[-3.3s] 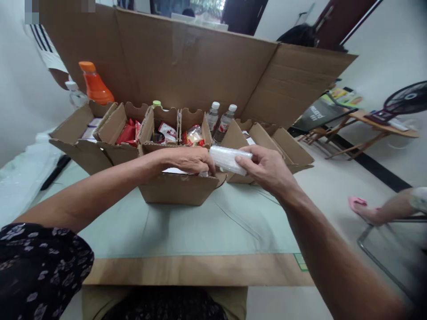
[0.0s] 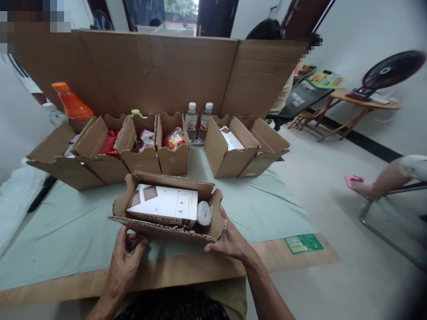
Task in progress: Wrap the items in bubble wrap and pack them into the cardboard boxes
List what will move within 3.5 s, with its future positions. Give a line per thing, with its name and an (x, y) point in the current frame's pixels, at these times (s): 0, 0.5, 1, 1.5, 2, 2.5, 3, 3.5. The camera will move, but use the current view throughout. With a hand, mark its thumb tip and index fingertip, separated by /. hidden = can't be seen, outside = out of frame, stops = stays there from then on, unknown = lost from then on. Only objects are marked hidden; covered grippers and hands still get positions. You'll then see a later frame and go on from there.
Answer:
cardboard box with white carton: (169, 210) (222, 182) (215, 157) (197, 144) stops
cardboard box with rice cracker bag: (173, 145) (173, 145) (173, 145) (173, 145) (170, 142) (216, 219) (178, 190) (173, 184)
bubble wrap roll: (204, 213) (231, 206) (214, 169) hidden hidden hidden hidden hidden
right hand: (206, 250)/(214, 201) (219, 224)/(249, 209) (218, 208)/(222, 193) (208, 198)/(206, 185) (175, 159)/(173, 153) (272, 253)/(287, 227) (203, 213)/(206, 207) (209, 174)/(204, 178)

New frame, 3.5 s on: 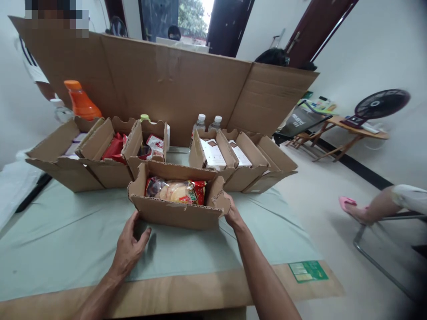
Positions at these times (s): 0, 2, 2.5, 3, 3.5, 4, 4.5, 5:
cardboard box with rice cracker bag: (179, 196) (190, 191) stops
long bubble wrap strip: hidden outside outside (75, 229) (168, 242) (169, 239) (168, 242) (166, 238)
left hand: (148, 225)/(140, 209) outside outside unknown

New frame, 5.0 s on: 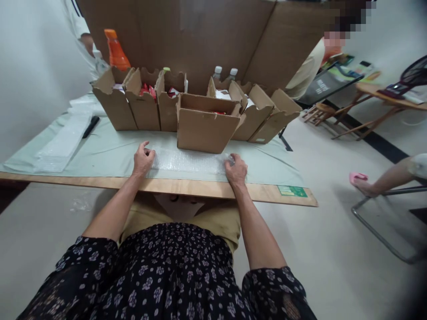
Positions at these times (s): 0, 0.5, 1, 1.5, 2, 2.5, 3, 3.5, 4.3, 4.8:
long bubble wrap strip: (189, 162) (192, 163) (182, 171) (166, 174) (164, 154) (164, 157) (168, 162) (167, 162) (167, 159) (168, 165)
left hand: (152, 151)/(148, 142) (154, 153)/(150, 143) (152, 143)/(155, 134) (160, 154)/(162, 150) (153, 167)/(154, 161) (156, 168)/(153, 156) (158, 176)/(161, 174) (162, 176)/(165, 169) (165, 162)/(167, 165) (171, 164)/(165, 169)
right hand: (226, 161)/(229, 155) (232, 161)/(233, 154) (212, 185)/(211, 170) (176, 208)/(169, 202) (180, 168)/(182, 154) (175, 179)/(169, 172) (179, 174)/(176, 169) (175, 173)/(168, 170) (174, 165)/(171, 165) (175, 171)/(172, 159)

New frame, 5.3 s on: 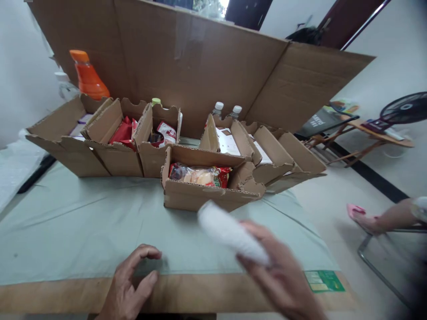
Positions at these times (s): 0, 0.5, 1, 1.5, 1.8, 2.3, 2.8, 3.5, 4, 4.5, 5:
cardboard box with rice cracker bag: (206, 181) (206, 181) (206, 181) (143, 219) (214, 225) (205, 223) (219, 196) (195, 159) (189, 143) stops
long bubble wrap strip: (232, 233) (224, 192) (232, 188) (192, 235) (239, 241) (217, 242) (202, 203) (188, 164) hidden hidden hidden
left hand: (154, 268)/(156, 258) (159, 262)/(165, 262) (162, 222)/(151, 193) (117, 254)/(104, 226) (169, 240)/(162, 209) (173, 235)/(158, 208) (209, 247)/(196, 211) (185, 202)/(171, 178) (190, 212)/(188, 186) (181, 198)/(179, 186) (148, 256)/(152, 243)
right hand: (237, 248)/(227, 226) (226, 185)/(227, 186) (256, 206)/(254, 196) (195, 251)/(197, 226) (235, 253)/(238, 238) (229, 249)/(229, 232) (227, 226)/(225, 214) (198, 206)/(197, 195) (190, 210)/(190, 192) (183, 193)/(181, 175) (161, 156)/(160, 154)

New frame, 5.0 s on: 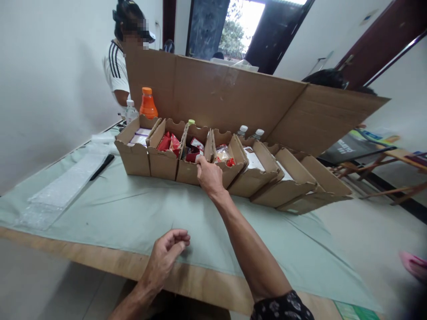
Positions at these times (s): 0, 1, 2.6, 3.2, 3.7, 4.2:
cardboard box with dark red pouch: (195, 155) (230, 203) (235, 191) stops
short bubble wrap strip: hidden hidden hidden (176, 256) (205, 250) (207, 251)
left hand: (188, 242)/(187, 236) (200, 223)/(192, 197) unknown
right hand: (199, 166)/(196, 164) (244, 228)/(246, 216) (240, 225)/(243, 215) (200, 258)/(206, 236) (231, 251)/(229, 238) (239, 256)/(235, 244)

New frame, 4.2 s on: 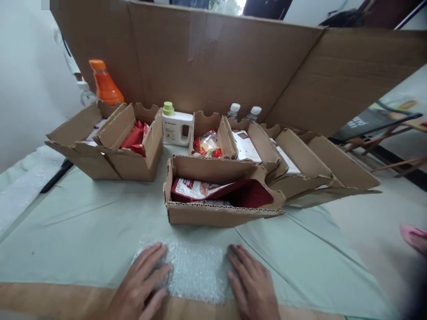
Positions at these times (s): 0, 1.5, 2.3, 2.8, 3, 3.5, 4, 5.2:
short bubble wrap strip: (187, 270) (138, 242) (137, 247) (137, 254) (145, 256) (175, 303) (238, 208) (210, 216)
left hand: (155, 277)/(169, 260) (131, 262)/(137, 240) (125, 267)/(129, 252) (123, 258)/(125, 244) (119, 280)/(123, 261) (162, 313)/(167, 278) (179, 218)/(185, 216) (185, 236)/(170, 199)
right hand: (228, 270)/(223, 255) (161, 284)/(145, 273) (153, 269)/(145, 261) (152, 266)/(147, 255) (154, 263)/(148, 257) (200, 305)/(190, 298) (243, 200)/(263, 210) (238, 233)/(242, 218)

